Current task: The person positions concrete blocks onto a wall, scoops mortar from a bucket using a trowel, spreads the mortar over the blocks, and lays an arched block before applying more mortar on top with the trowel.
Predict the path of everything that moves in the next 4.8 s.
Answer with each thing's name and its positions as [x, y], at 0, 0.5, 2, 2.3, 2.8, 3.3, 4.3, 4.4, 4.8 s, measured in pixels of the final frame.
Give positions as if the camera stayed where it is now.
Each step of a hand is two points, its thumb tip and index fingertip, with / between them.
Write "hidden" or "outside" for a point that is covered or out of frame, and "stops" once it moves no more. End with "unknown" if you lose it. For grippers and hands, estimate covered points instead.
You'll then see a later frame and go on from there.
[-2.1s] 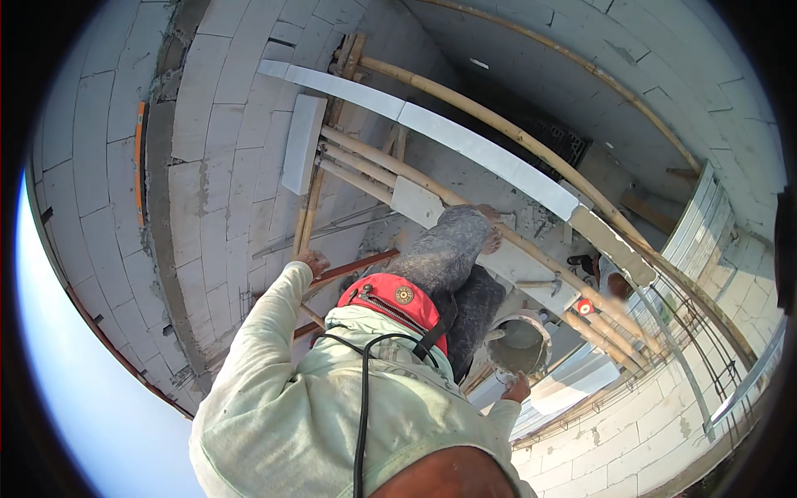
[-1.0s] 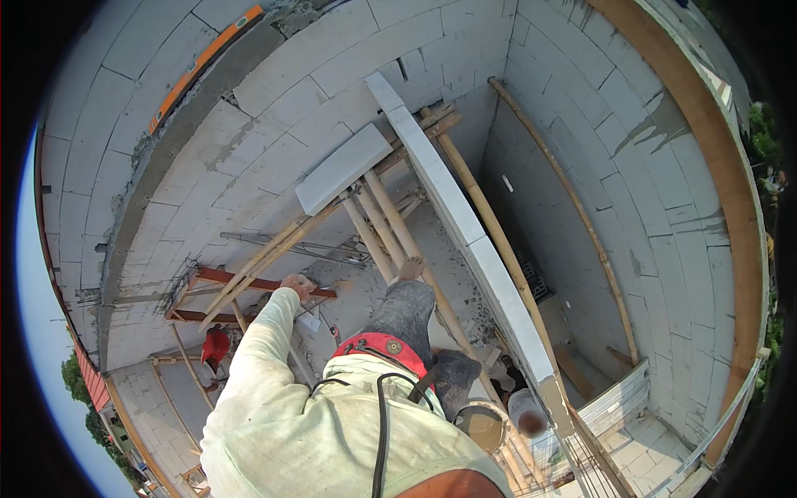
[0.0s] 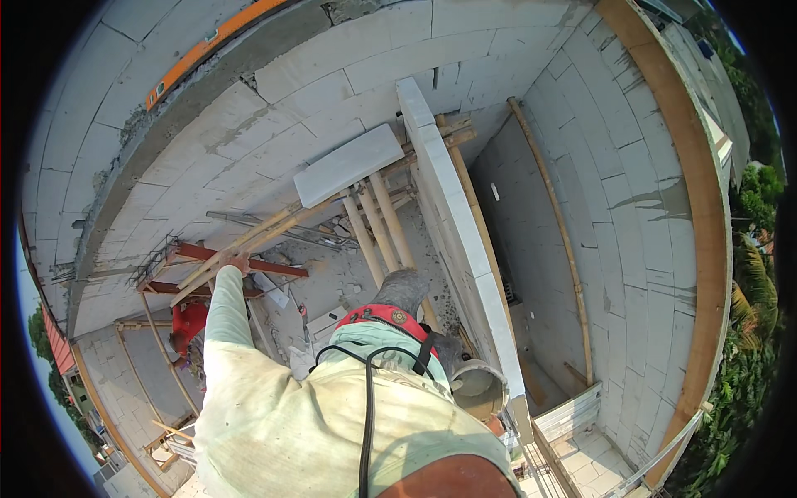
mortar-caked bucket: hidden hidden hidden hidden [439, 361] [417, 332] [418, 336] [418, 334] [402, 324]
left hand: [246, 256]/[248, 258] [268, 250]/[268, 250] [292, 167]/[295, 169] [277, 74]/[282, 75] [263, 49]/[272, 65] [261, 46]/[270, 63] [267, 49]/[272, 64] [266, 50]/[272, 65] [292, 69]/[297, 82]

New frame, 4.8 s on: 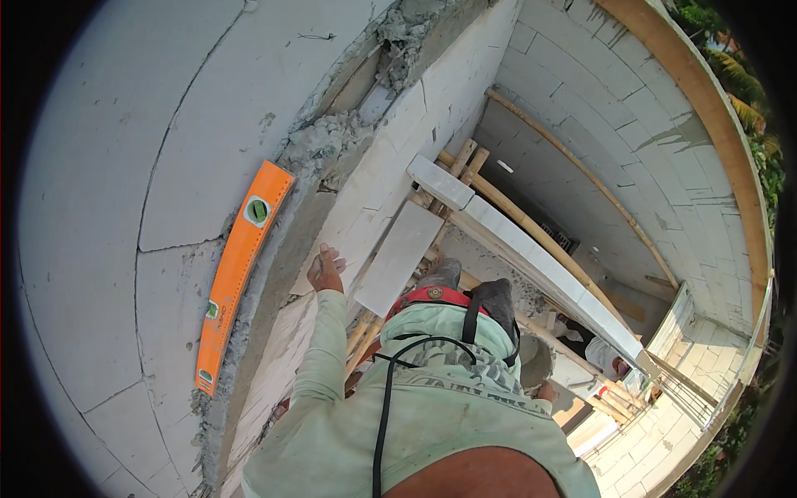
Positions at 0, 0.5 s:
mortar-caked bucket: [533, 361] [514, 362]
left hand: [319, 247]/[330, 250] [325, 245]/[316, 234]
right hand: [545, 379]/[542, 375] [529, 383]/[530, 378]

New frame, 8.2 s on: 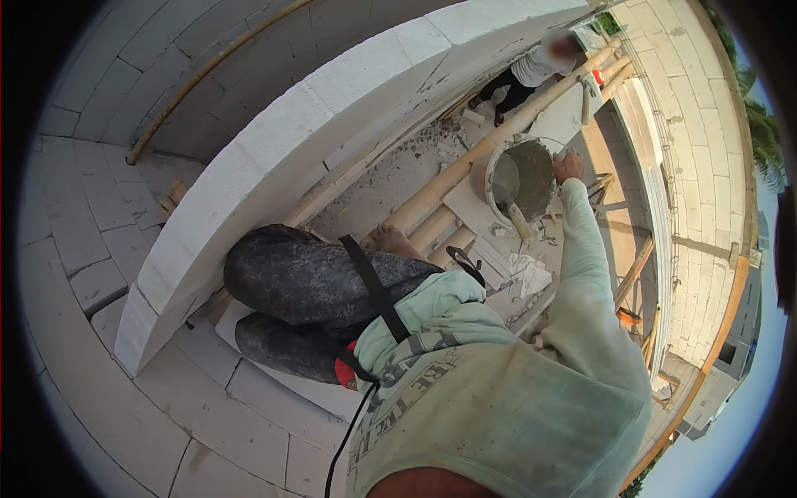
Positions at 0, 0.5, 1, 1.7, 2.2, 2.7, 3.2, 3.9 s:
mortar-caked bucket: [521, 179] [517, 177] [514, 166] [456, 164] [259, 271] [244, 395] [255, 415] [245, 433]
wooden-handled trowel: [516, 217] [516, 217] [516, 193] [507, 202] [356, 229] [271, 340] [263, 361] [232, 400]
right hand: [553, 152]/[562, 149] [539, 203]/[535, 208] [525, 192]/[517, 190] [515, 195]/[513, 193] [390, 200]/[387, 187] [275, 326]/[256, 323] [242, 363]/[237, 358] [200, 391]/[201, 359]

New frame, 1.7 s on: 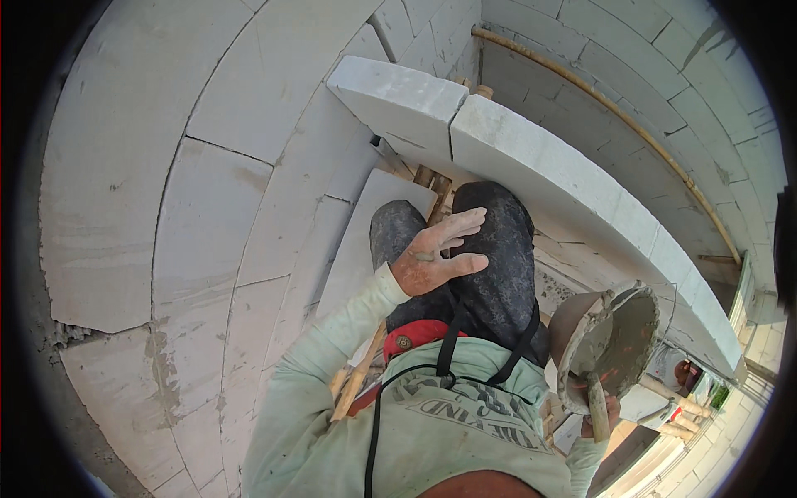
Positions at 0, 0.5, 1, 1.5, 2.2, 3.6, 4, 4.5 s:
mortar-caked bucket: [604, 346] [567, 248] [396, 238] [357, 248] [323, 237] [322, 231] [325, 220] [334, 197]
wooden-handled trowel: [594, 396] [594, 308] [463, 255] [421, 245] [377, 221] [357, 244] [345, 239] [388, 111]
left hand: [478, 260]/[476, 206] [451, 292]/[479, 194] [308, 249]/[308, 248] [291, 271]/[287, 266] [273, 271]/[270, 280] [288, 262]/[281, 274] [293, 261]/[288, 260] [296, 240]/[288, 234]
right hand: [599, 398]/[598, 396] [613, 322]/[621, 317] [485, 259]/[477, 237] [422, 226]/[414, 216] [409, 189]/[416, 178] [390, 257]/[380, 234] [399, 254]/[390, 222] [465, 142]/[452, 111]

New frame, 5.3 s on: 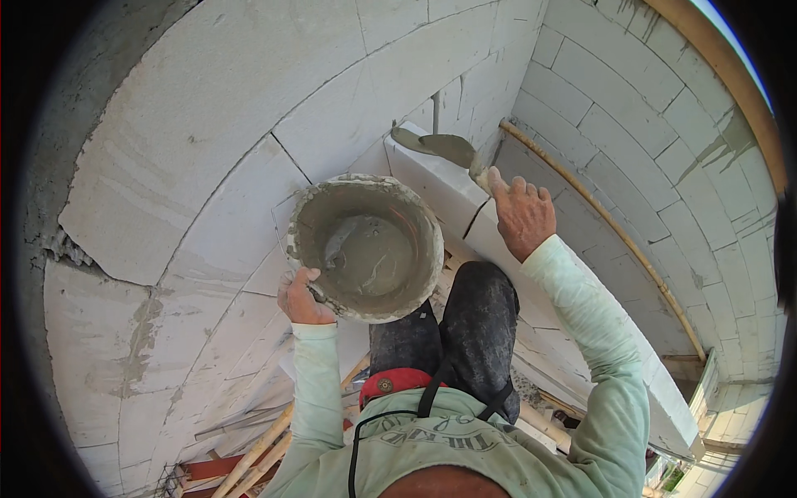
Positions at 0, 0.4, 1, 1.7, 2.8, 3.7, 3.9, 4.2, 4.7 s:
mortar-caked bucket: [365, 247] [376, 235] [387, 228] stops
wooden-handled trowel: [463, 158] [492, 158] [407, 244] [405, 245] [508, 200] [549, 223] [565, 234] [557, 237] [547, 192]
left hand: [309, 267]/[307, 263] [325, 261]/[322, 250] [347, 253]/[341, 245] [344, 248]/[341, 240] [334, 239]/[334, 232] [333, 252]/[328, 241] stops
right hand: [512, 199]/[498, 165] [530, 217]/[531, 173] [447, 262]/[440, 238] [453, 275]/[446, 244] [550, 243]/[544, 209] [582, 277]/[578, 243] [591, 294]/[590, 256] [587, 296]/[587, 257] [612, 213]/[584, 192]

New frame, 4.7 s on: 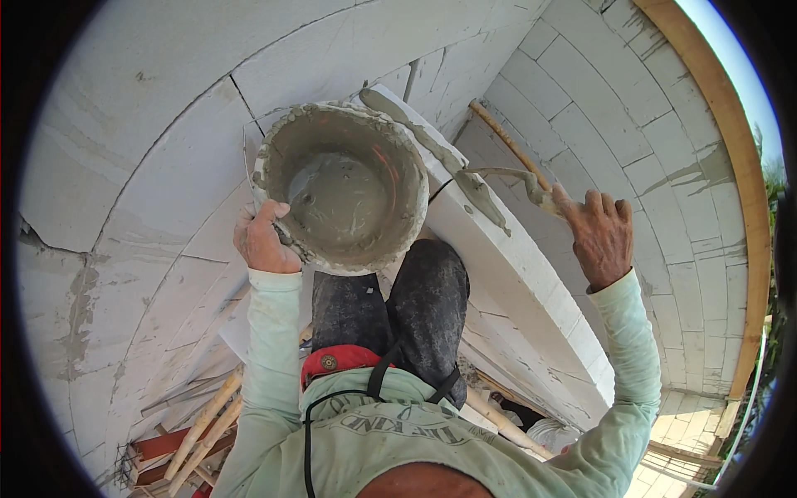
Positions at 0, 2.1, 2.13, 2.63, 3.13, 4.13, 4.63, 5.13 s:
mortar-caked bucket: [340, 188] [340, 189] [340, 190] [341, 188] [343, 186] [366, 176] [368, 176] [357, 175]
wooden-handled trowel: [521, 179] [507, 157] [509, 156] [511, 158] [531, 152] [401, 210] [471, 199] [558, 282]
left hand: [283, 217]/[280, 202] [284, 211]/[279, 210] [283, 209]/[278, 211] [276, 205]/[275, 202] [286, 203]/[281, 202] [308, 192]/[301, 182] [299, 179]/[302, 168] [282, 177]/[286, 166]
right hand: [585, 212]/[561, 186] [582, 159]/[551, 149] [583, 158]/[552, 148] [580, 161]/[545, 149] [588, 213]/[580, 169] [466, 238]/[448, 206] [534, 261]/[522, 216] [580, 338]/[587, 304]

